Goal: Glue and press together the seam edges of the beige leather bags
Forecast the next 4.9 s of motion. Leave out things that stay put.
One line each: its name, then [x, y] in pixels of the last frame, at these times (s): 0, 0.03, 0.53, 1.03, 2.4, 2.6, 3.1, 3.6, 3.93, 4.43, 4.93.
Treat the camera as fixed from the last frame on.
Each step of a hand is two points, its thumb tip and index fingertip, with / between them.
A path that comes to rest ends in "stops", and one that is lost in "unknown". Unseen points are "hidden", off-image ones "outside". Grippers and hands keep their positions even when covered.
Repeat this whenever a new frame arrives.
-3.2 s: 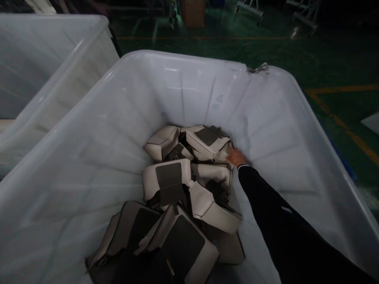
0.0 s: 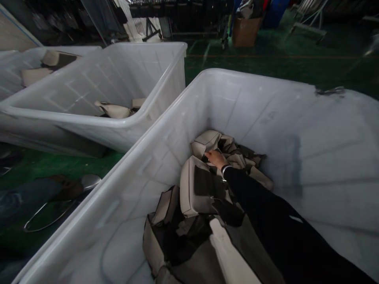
beige leather bag: [207, 144] [206, 144] [212, 150] [222, 170] hidden hidden hidden hidden hidden hidden hidden
right hand: [204, 157]/[206, 155] [203, 155]/[206, 152] [210, 165]/[211, 165] [237, 193]/[239, 209] unknown

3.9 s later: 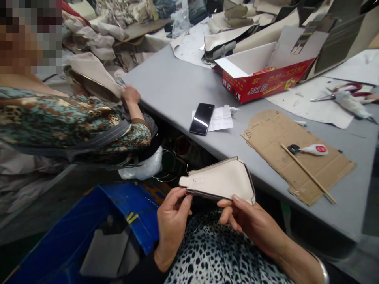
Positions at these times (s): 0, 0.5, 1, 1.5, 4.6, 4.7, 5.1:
beige leather bag: [219, 183] [230, 215] [270, 271] [262, 254] [269, 219] [269, 220] [271, 227]
thin wooden stick: [308, 174] [308, 174] [308, 174] [308, 174] [352, 158] [355, 160] [369, 171]
brown cardboard sheet: [296, 156] [296, 156] [296, 156] [296, 156] [292, 153] [293, 155] [297, 165]
left hand: [191, 195]/[190, 191] [203, 235]/[210, 221] [243, 257]/[238, 246] [244, 244]/[237, 235] [251, 195]/[242, 203] [251, 195]/[243, 202] [255, 197]/[245, 206]
right hand: [232, 196]/[217, 204] [250, 236]/[237, 261] [283, 267]/[276, 236] [270, 246]/[254, 237] [334, 154]/[316, 152] unknown

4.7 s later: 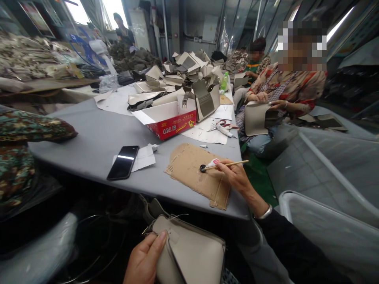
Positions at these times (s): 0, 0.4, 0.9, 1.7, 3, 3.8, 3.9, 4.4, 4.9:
beige leather bag: [191, 251] [191, 257] [195, 255] [199, 259] [191, 277] [190, 276] [191, 275] [190, 258] [165, 275]
thin wooden stick: [227, 166] [234, 170] [236, 177] [216, 215] [211, 245] [213, 244] [218, 235] [244, 192] [236, 187]
brown cardboard sheet: [200, 174] [205, 181] stops
left hand: [168, 231]/[169, 244] [170, 231]/[170, 248] [178, 224]/[178, 238] [176, 229]/[180, 238] [165, 237]/[164, 256] [170, 235]/[168, 246] [169, 234]/[166, 249] [169, 228]/[165, 242] [157, 245]/[145, 261]

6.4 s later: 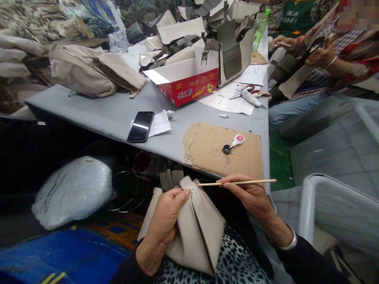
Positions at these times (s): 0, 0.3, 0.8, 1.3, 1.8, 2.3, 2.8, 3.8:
beige leather bag: [192, 229] [192, 230] [188, 232] [187, 235] [187, 233] [186, 237] [181, 257] outside
thin wooden stick: [237, 183] [236, 181] [222, 187] [222, 193] [222, 189] [217, 160] stops
left hand: [193, 191]/[188, 201] [191, 193]/[188, 204] [186, 195]/[185, 203] [183, 195]/[183, 203] [185, 195]/[185, 202] [180, 198]/[180, 206] [176, 213]/[179, 215] [174, 253]/[183, 237]
right hand: [225, 185]/[220, 183] [224, 184]/[222, 184] [215, 187]/[213, 189] [214, 193]/[212, 194] [216, 189]/[213, 189] [220, 167]/[205, 161] [183, 201]/[178, 201] [180, 261]/[188, 239]

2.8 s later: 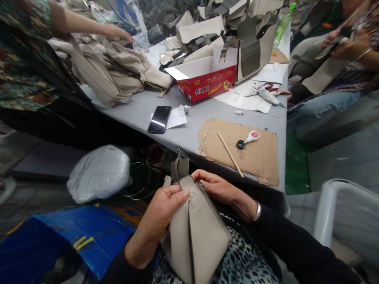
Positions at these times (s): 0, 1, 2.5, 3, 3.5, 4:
beige leather bag: [195, 230] [196, 272] [207, 245] [206, 244] [207, 246] [208, 241]
left hand: [192, 192]/[194, 197] [193, 221]/[198, 213] [191, 216]/[191, 218] [196, 207]/[195, 207] [196, 208]/[197, 208] [197, 205]/[197, 206]
right hand: [199, 184]/[193, 185] [198, 228]/[203, 215] [192, 209]/[201, 211] [195, 205]/[200, 205] [196, 205]/[200, 206] [198, 200]/[201, 201]

